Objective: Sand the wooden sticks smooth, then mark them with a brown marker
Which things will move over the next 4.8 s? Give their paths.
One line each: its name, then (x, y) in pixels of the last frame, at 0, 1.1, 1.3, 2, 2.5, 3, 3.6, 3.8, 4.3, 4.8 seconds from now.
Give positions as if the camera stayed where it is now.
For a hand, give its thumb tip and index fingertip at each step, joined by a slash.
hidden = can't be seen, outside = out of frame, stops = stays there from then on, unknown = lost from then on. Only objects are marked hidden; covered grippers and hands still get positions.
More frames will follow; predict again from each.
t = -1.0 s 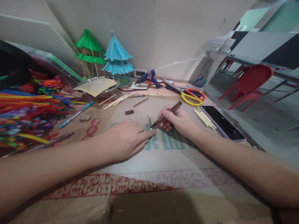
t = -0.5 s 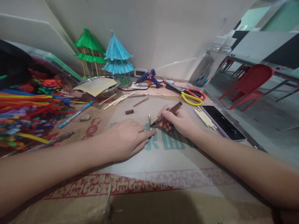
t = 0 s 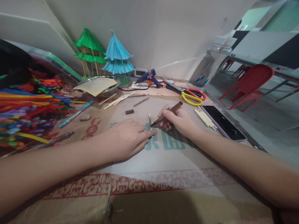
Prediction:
brown marker: (167, 114) (167, 115) (167, 114) (168, 115) (168, 115) (167, 109) stops
right hand: (160, 112)/(160, 117) (159, 114)/(160, 119) (160, 111)/(160, 117) (160, 113)/(160, 119) (160, 115)/(161, 120) (162, 106)/(161, 111) stops

